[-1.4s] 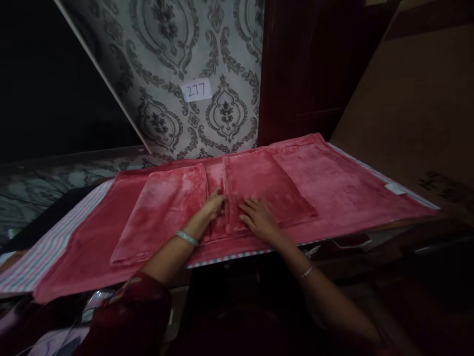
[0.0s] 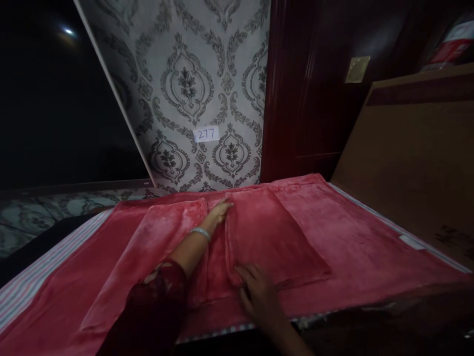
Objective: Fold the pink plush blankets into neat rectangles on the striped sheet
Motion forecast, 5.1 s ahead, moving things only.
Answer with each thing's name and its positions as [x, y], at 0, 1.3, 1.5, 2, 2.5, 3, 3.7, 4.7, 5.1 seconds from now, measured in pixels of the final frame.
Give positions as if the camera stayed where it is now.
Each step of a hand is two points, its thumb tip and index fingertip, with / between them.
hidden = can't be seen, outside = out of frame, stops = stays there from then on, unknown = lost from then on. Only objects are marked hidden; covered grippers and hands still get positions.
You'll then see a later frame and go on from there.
left hand: [235, 205]/[231, 196] [249, 214]/[242, 202] [245, 202]/[240, 196] [243, 204]/[236, 197] [252, 266]/[259, 250] [248, 278]/[248, 253] [203, 274]/[197, 253] [217, 257]/[212, 237] [226, 288]/[218, 259]
right hand: [246, 288]/[232, 269] [260, 230]/[260, 217] [264, 222]/[263, 212] [274, 227]/[275, 215] [275, 226]/[276, 214] [254, 257]/[252, 239] [232, 283]/[230, 259] [233, 286]/[230, 263] [232, 288]/[230, 265]

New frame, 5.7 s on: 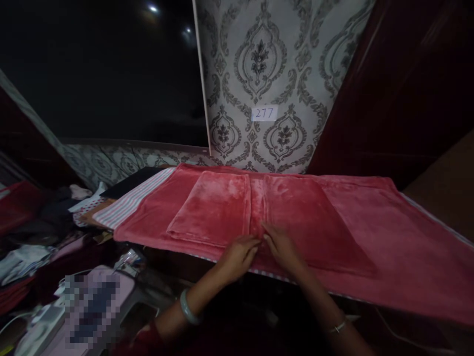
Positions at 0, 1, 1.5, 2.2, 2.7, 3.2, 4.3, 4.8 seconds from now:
folded pink plush blanket: [258, 213] [258, 213] [258, 213] [258, 212] [257, 211] [259, 206] [292, 219] [296, 220]
left hand: [254, 248]/[262, 242] [227, 209]/[229, 206] [207, 197]/[208, 200] [193, 209]/[191, 199] [192, 190]/[196, 190] [210, 164]/[210, 159] [313, 177]/[311, 176] [317, 175]/[310, 174]
right hand: [263, 235]/[255, 224] [234, 221]/[236, 206] [234, 221]/[236, 206] [229, 221]/[231, 204] [207, 225]/[200, 202] [217, 217]/[212, 189] [353, 236]/[353, 231] [356, 243]/[356, 235]

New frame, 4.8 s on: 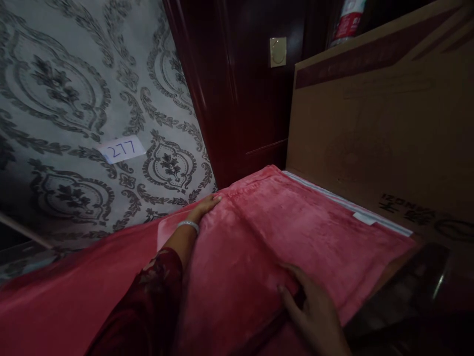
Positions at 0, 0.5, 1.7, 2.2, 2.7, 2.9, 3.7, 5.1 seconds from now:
folded pink plush blanket: [226, 275] [231, 274] [26, 306] [162, 335] outside stops
right hand: [282, 281]/[279, 262] [276, 279]/[282, 255] [174, 207]/[166, 160] outside/[252, 334] [165, 292]/[165, 263] [174, 251]/[177, 242] [183, 251]/[191, 250] [191, 247]/[190, 235]

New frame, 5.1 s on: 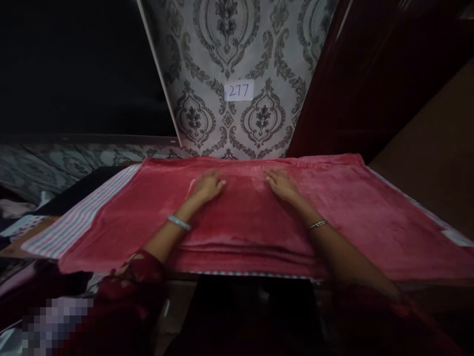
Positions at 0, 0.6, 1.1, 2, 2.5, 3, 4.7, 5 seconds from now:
left hand: [223, 184]/[221, 177] [248, 249]/[253, 224] [218, 234]/[220, 215] [216, 238]/[231, 223] [230, 219]/[229, 199] [233, 172]/[231, 169] [192, 207]/[189, 203] [191, 223]/[181, 205]
right hand: [267, 179]/[264, 172] [258, 210]/[256, 197] [276, 227]/[274, 213] [286, 243]/[271, 228] [277, 217]/[273, 200] [252, 177]/[253, 173] [301, 222]/[299, 212] [302, 225]/[299, 209]

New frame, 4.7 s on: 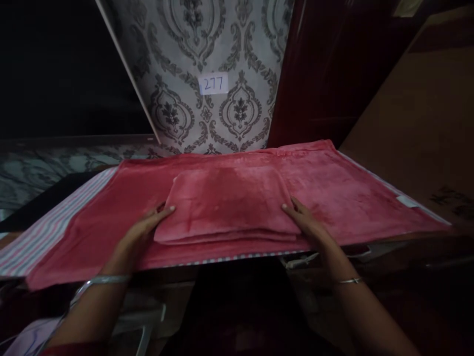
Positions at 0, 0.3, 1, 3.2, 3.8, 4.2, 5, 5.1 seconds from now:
left hand: [174, 203]/[172, 201] [174, 219]/[164, 203] [226, 239]/[229, 213] [177, 196]/[171, 202] [173, 193]/[169, 184] [180, 201]/[177, 194] [218, 168]/[216, 166] [216, 171]/[215, 170]
right hand: [281, 205]/[280, 197] [281, 207]/[279, 194] [247, 234]/[242, 211] [286, 187]/[274, 189] [280, 179]/[279, 170] [287, 199]/[283, 191] [256, 165]/[258, 165] [257, 168]/[258, 169]

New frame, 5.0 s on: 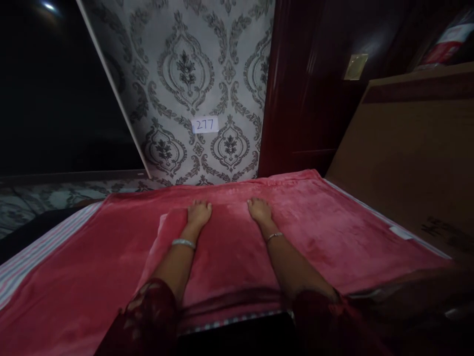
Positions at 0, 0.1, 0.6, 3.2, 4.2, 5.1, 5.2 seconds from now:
left hand: [210, 202]/[208, 199] [209, 205]/[207, 203] [183, 195]/[185, 193] [250, 275]/[247, 251] [171, 278]/[169, 275] [212, 216]/[208, 207] [198, 213]/[194, 210]
right hand: [249, 198]/[251, 197] [250, 200]/[251, 201] [251, 201]/[252, 205] [261, 247]/[259, 231] [258, 244]/[253, 228] [253, 222]/[250, 213] [253, 206]/[251, 202]

